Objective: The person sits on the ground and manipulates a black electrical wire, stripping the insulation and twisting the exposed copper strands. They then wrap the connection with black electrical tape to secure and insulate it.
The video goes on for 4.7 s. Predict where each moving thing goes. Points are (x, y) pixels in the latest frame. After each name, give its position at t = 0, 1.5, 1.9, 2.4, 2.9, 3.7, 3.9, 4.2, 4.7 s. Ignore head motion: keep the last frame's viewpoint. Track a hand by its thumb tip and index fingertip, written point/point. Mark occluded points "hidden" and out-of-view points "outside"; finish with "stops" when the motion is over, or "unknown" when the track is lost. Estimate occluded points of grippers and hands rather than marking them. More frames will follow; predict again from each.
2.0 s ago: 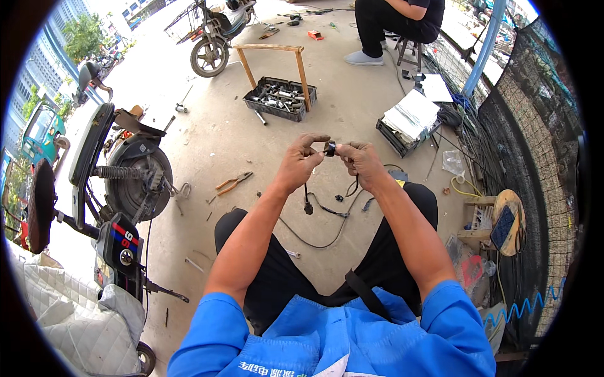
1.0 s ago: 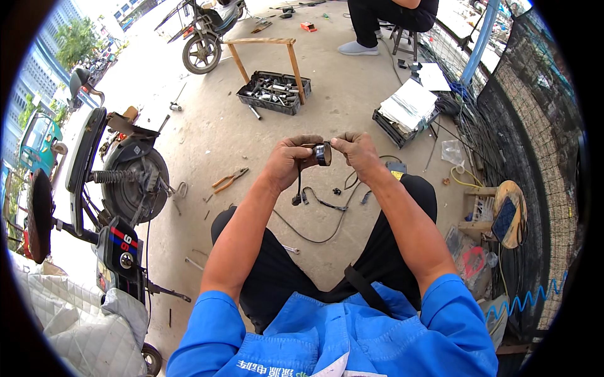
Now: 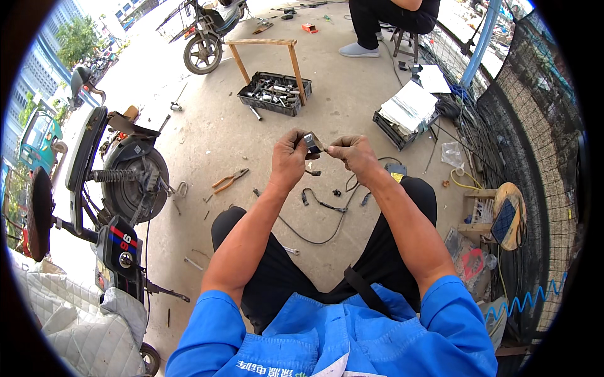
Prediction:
black electrical tape roll: (312, 144) (327, 156) (326, 160) (311, 148) (324, 138) (322, 163) (323, 163) (328, 161) (342, 145)
left hand: (309, 138)/(314, 139) (323, 153)/(323, 145) (318, 152)/(322, 147) (317, 146)/(313, 150) (321, 150)/(323, 138) (316, 150)/(317, 149) (318, 150)/(320, 151) (320, 151)/(323, 152) (327, 160)/(328, 158)
right hand: (329, 150)/(330, 152) (333, 141)/(336, 152) (330, 149)/(331, 153) (322, 157)/(321, 161) (330, 143)/(328, 155) (330, 160)/(325, 147) (330, 160)/(325, 153) (331, 158)/(330, 153) (345, 139)/(344, 141)

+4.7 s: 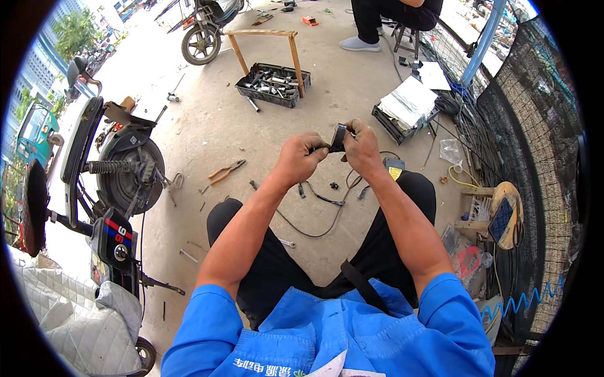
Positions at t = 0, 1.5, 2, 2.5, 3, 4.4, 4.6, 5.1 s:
black electrical tape roll: (339, 138) (326, 151) (326, 162) (329, 146) (338, 138) (314, 140) (317, 143) (318, 147)
black cable with connector: (327, 148) (333, 149) (324, 147) (318, 142) (325, 148) (323, 138) (323, 135) (316, 130)
left hand: (324, 152)/(325, 150) (318, 150)/(322, 142) (317, 148)/(319, 148) (317, 138)/(319, 149) (321, 149)/(323, 152) (310, 138)/(309, 136) (307, 136)/(306, 138) (303, 131)/(303, 135)
right hand: (342, 131)/(341, 133) (333, 140)/(336, 144) (331, 156)/(327, 140) (339, 143)/(329, 137) (346, 132)/(342, 128) (333, 148)/(333, 143) (319, 157)/(323, 144) (320, 157)/(325, 157)

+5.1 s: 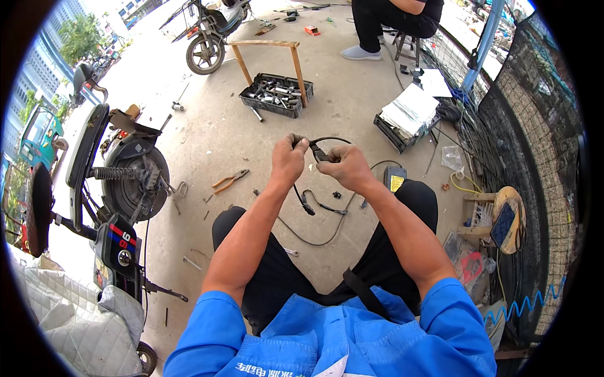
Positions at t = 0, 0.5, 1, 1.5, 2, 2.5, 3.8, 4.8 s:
black electrical tape roll: (321, 156) (344, 138) (324, 144) (320, 147) (326, 151) (323, 157) hidden hidden
black cable with connector: (319, 139) (329, 150) (318, 150) (321, 143) (318, 150) (319, 145) (323, 146) (320, 141)
left hand: (306, 141)/(306, 145) (323, 153)/(326, 148) (315, 145)/(307, 156) (307, 144)/(307, 159) (320, 152)/(312, 154) (312, 147)/(311, 150) (320, 150)/(325, 155) (323, 145)/(326, 150)
right hand: (323, 166)/(328, 167) (352, 128)/(355, 135) (340, 141)/(334, 145) (324, 163)/(329, 147) (323, 162)/(328, 157) (326, 165)/(331, 169) (327, 153)/(328, 159) (327, 145)/(324, 155)

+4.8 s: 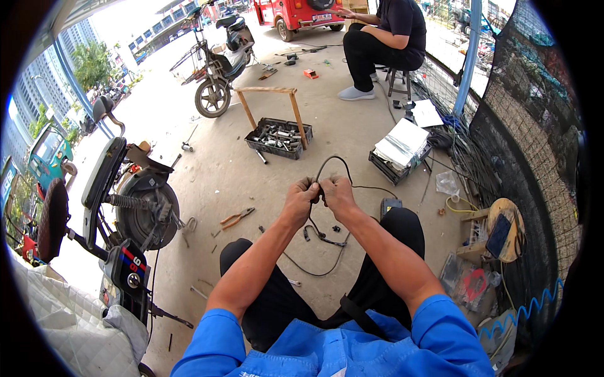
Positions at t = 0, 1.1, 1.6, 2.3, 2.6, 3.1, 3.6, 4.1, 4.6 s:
black electrical tape roll: hidden hidden hidden hidden (365, 179) (441, 168) hidden hidden hidden
black cable with connector: (317, 179) (325, 182) (325, 183) (312, 193) (345, 181) (351, 232) stops
left hand: (318, 182)/(321, 187) (327, 191)/(321, 186) (316, 181)/(321, 189) (308, 179)/(308, 188) (286, 172)/(288, 179) (238, 173)/(244, 179) (230, 253)/(236, 252) (258, 302)/(266, 303) (251, 307)/(263, 307)
right hand: (322, 182)/(319, 191) (324, 171)/(330, 179) (324, 172)/(328, 181) (327, 173)/(329, 185) (359, 161)/(358, 167) (443, 153)/(435, 158) (420, 253)/(417, 257) (417, 270)/(417, 273) (405, 275)/(395, 280)

